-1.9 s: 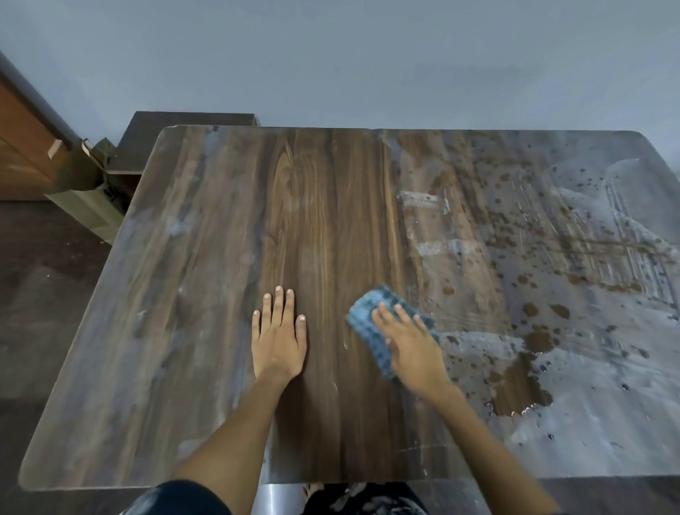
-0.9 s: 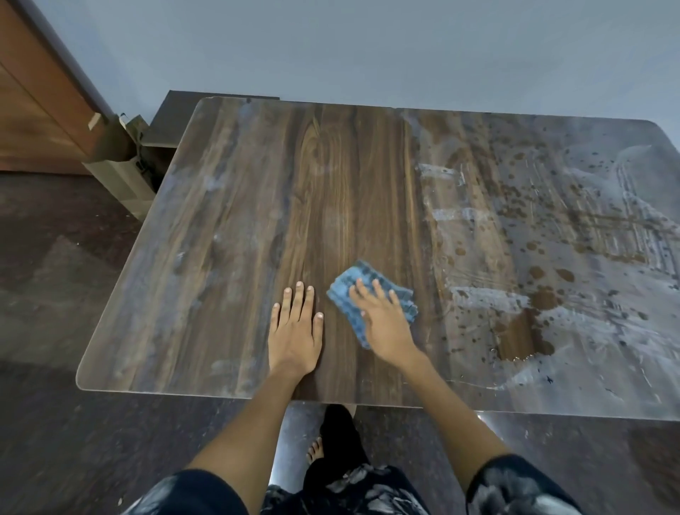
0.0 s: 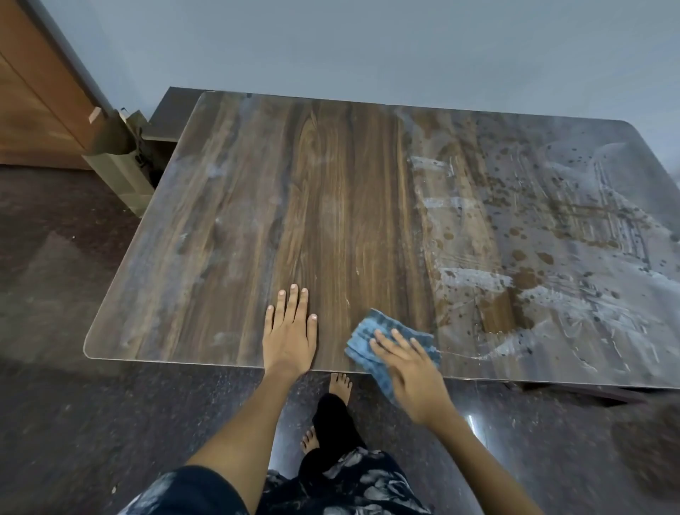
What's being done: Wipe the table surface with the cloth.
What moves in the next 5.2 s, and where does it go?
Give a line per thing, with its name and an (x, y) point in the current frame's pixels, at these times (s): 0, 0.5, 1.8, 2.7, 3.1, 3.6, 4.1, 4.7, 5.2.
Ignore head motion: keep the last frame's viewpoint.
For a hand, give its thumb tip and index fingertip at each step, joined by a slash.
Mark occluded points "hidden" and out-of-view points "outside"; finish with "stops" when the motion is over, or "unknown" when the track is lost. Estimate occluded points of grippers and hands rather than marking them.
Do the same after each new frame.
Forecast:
blue checked cloth: (387, 349) (387, 349) (426, 187) (408, 119) (430, 115) (449, 124) (435, 143) (460, 156) (445, 182)
left hand: (311, 313)/(300, 287) (344, 317)/(344, 288) (402, 185)/(387, 166) (401, 147)/(386, 133) (400, 145)/(386, 134) (397, 146)/(385, 136) (396, 146)/(385, 136) (390, 151)/(383, 137) (396, 162)/(384, 151)
right hand: (392, 362)/(372, 337) (384, 357)/(364, 335) (425, 189)/(415, 173) (404, 121)/(397, 106) (419, 123)/(420, 102) (444, 124)/(437, 113) (437, 150)/(425, 129) (461, 165)/(449, 143) (443, 193)/(431, 166)

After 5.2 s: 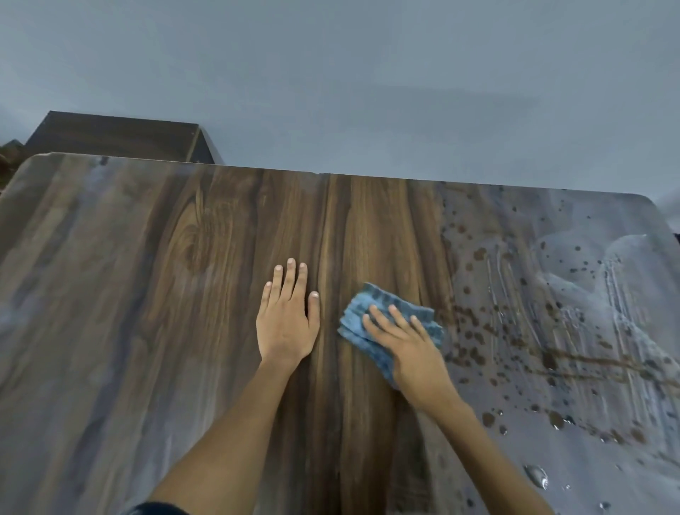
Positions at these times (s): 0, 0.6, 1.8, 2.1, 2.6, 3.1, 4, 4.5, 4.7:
blue checked cloth: (387, 328) (406, 371) (390, 443) (456, 395) (406, 494) (380, 485) outside outside outside
left hand: (312, 292)/(299, 263) (313, 338)/(296, 303) (311, 429)/(292, 381) (307, 452)/(291, 399) (302, 475)/(289, 417) (307, 504)/(286, 440) outside/(287, 497) outside outside
right hand: (384, 343)/(365, 301) (404, 385)/(384, 341) (393, 462)/(364, 414) (462, 405)/(443, 363) (401, 506)/(381, 465) (378, 494)/(348, 465) outside outside outside

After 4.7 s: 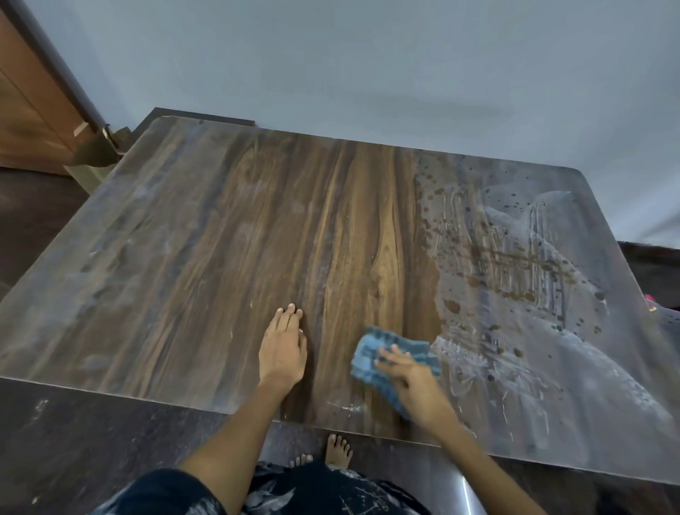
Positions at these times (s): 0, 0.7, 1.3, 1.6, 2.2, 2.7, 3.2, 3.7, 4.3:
blue checked cloth: (393, 364) (392, 389) (334, 409) (329, 382) (404, 380) (408, 354) (413, 264) (433, 209) (413, 169)
left hand: (298, 326)/(296, 306) (293, 370)/(291, 338) (281, 367)/(290, 346) (277, 360)/(286, 344) (314, 357)/(318, 339) (353, 319)/(350, 298) (383, 271)/(376, 249) (407, 207)/(399, 191) (403, 185)/(399, 173)
right hand: (390, 373)/(373, 356) (390, 401)/(374, 383) (334, 426)/(315, 413) (317, 395)/(304, 379) (403, 392)/(388, 380) (413, 365)/(395, 355) (407, 263)/(408, 242) (430, 206)/(431, 192) (411, 167)/(407, 154)

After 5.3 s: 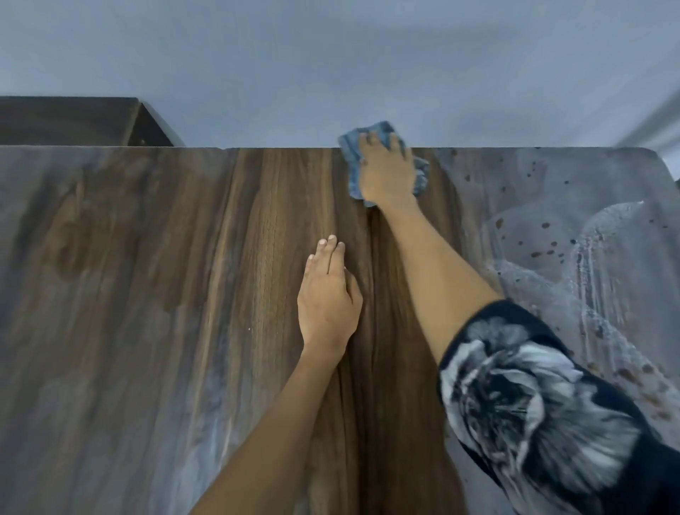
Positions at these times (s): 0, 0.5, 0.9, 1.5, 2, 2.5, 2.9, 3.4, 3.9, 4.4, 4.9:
blue checked cloth: (380, 162) (420, 215) (410, 305) (412, 358) (391, 391) (417, 345) (440, 439) (382, 502) (417, 467) outside outside
left hand: (339, 269)/(336, 243) (340, 286)/(343, 263) (337, 309)/(339, 280) (328, 352)/(331, 316) (325, 375)/(324, 335) (319, 407)/(318, 365) (317, 455)/(314, 388) outside/(300, 444) outside/(288, 505) outside outside
right hand: (364, 164)/(364, 135) (416, 218)/(408, 191) (408, 318)/(393, 288) (413, 389)/(398, 343) (386, 422)/(374, 378) (392, 358)/(398, 319) (432, 461)/(429, 410) outside/(368, 479) (396, 484)/(396, 430) outside outside

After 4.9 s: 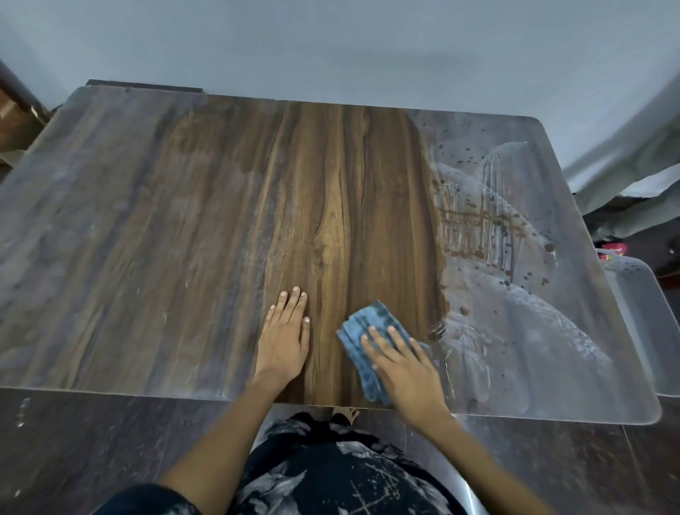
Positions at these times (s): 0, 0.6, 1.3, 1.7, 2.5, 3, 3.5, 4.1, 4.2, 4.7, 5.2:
blue checked cloth: (377, 346) (347, 367) (358, 374) (423, 350) (453, 261) (444, 170) (426, 115) (442, 120) (417, 126) (408, 118) (470, 138)
left hand: (305, 317)/(301, 291) (292, 359)/(290, 328) (303, 353)/(303, 321) (355, 340)/(353, 314) (417, 273)/(405, 251) (424, 185)/(409, 167) (416, 164)/(408, 152) (414, 163)/(407, 153) (414, 162)/(407, 155) (410, 164)/(404, 161) (401, 177)/(402, 169)
right hand: (382, 405)/(371, 344) (339, 385)/(332, 355) (351, 392)/(341, 365) (420, 360)/(409, 337) (454, 267)/(441, 249) (441, 173)/(434, 161) (422, 118)/(415, 108) (434, 117)/(434, 104) (413, 126)/(407, 111) (400, 123)/(398, 101) (464, 140)/(465, 124)

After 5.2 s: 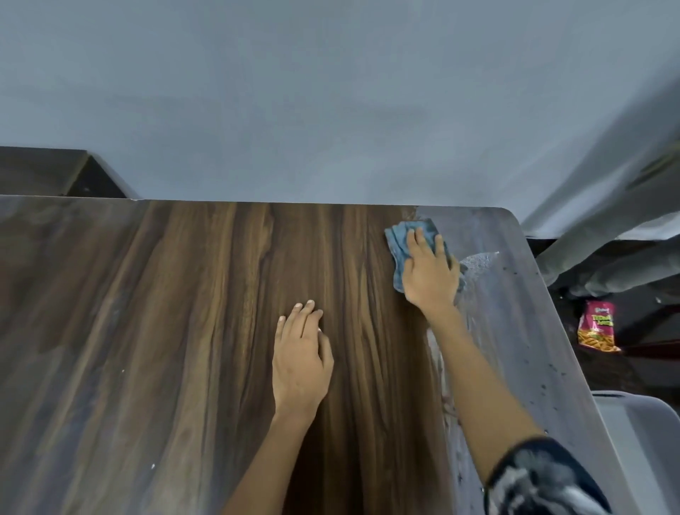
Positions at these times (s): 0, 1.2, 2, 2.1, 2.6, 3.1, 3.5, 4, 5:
blue checked cloth: (420, 254) (454, 380) (404, 492) outside outside outside outside outside outside
left hand: (315, 333)/(318, 314) (306, 477)/(304, 431) outside outside outside outside outside outside outside/(425, 493)
right hand: (410, 258)/(412, 231) (437, 389)/(437, 344) (389, 508)/(377, 447) outside outside outside outside outside outside/(493, 493)

